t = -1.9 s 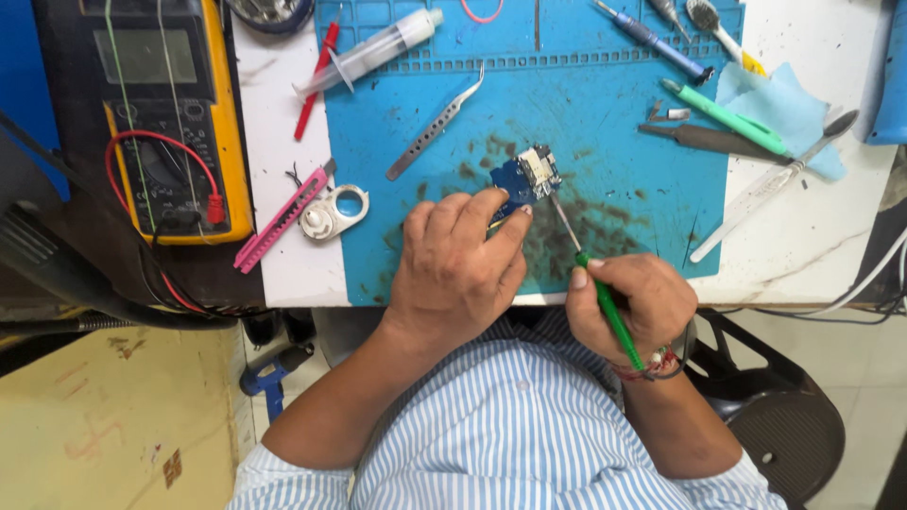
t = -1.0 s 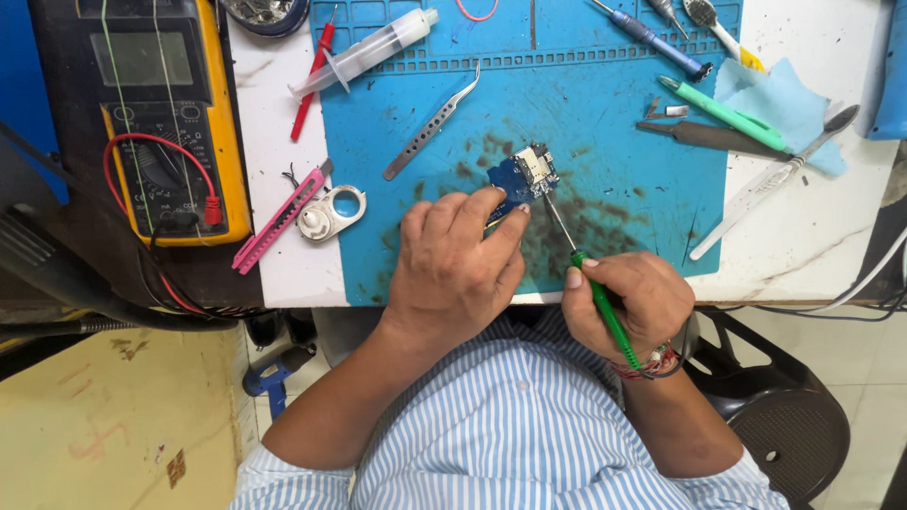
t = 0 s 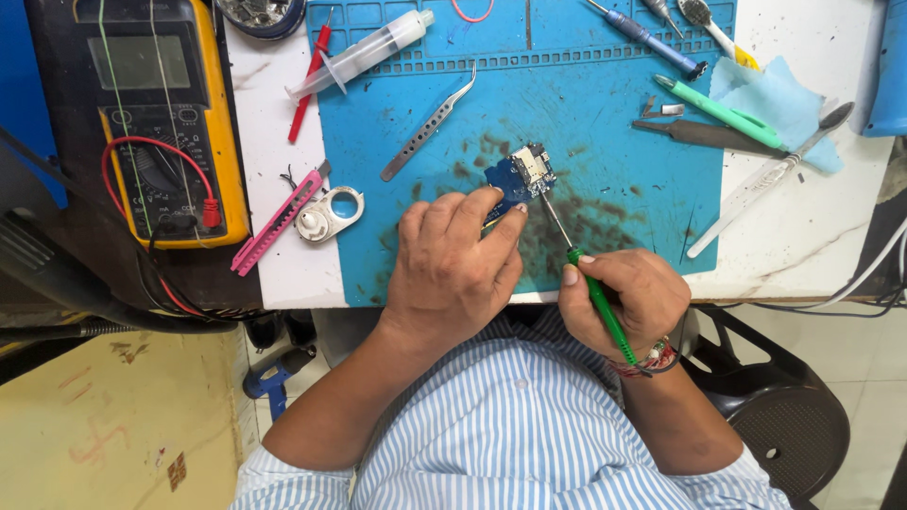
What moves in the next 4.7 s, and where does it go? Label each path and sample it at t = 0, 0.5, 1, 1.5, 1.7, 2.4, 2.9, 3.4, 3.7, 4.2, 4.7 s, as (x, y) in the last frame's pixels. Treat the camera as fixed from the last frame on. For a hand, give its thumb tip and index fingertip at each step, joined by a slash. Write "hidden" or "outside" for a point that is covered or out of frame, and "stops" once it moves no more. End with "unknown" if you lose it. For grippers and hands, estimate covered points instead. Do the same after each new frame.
green-handled soldering iron: (585, 276) (587, 275) (584, 275) (582, 276) (584, 272) (596, 271) (602, 270) (608, 276) (596, 283) (583, 286) (576, 293)
small blue circuit board: (505, 184) (507, 182) (505, 183) (505, 185) (506, 184) (505, 184) (505, 183) (509, 170) (499, 157) (488, 160) (486, 175)
left hand: (513, 245)/(518, 207) (513, 245)/(519, 206) (512, 245)/(518, 207) (513, 246)/(518, 207) (513, 247)/(519, 208) (513, 247)/(518, 208) (511, 244)/(519, 206) (516, 224)/(530, 156) (501, 197)/(530, 159) (503, 229)/(531, 151) (489, 250)/(495, 217)
right hand: (575, 263)/(588, 261) (574, 261)/(587, 259) (572, 261)/(587, 258) (568, 262)/(585, 257) (570, 259)/(585, 256) (582, 256)/(596, 254) (589, 256)/(608, 252) (597, 262)/(616, 255) (587, 268)/(601, 267) (573, 274)/(586, 274) (562, 278)/(577, 278)

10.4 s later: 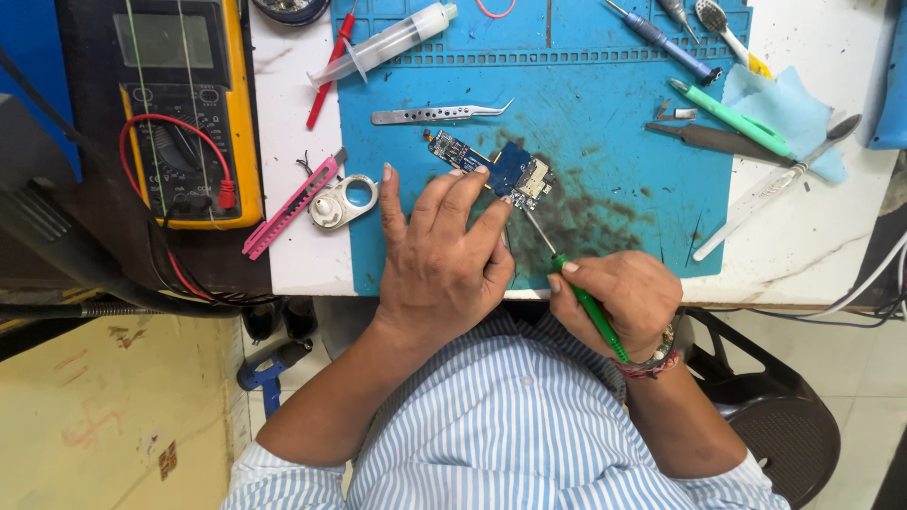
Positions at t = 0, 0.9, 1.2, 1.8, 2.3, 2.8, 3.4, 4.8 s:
green-handled soldering iron: (574, 283) (598, 280) (593, 274) (587, 272) stops
small blue circuit board: (497, 167) (503, 178) stops
left hand: (499, 237)/(502, 204) (511, 213)/(500, 173) (514, 218)/(510, 172) (510, 220)/(512, 173) (511, 219)/(511, 176) stops
right hand: (556, 273)/(572, 268) (583, 267)/(598, 262) (574, 264)/(591, 257) (570, 263)/(584, 258) (569, 261)/(584, 255) (567, 264)/(581, 259) stops

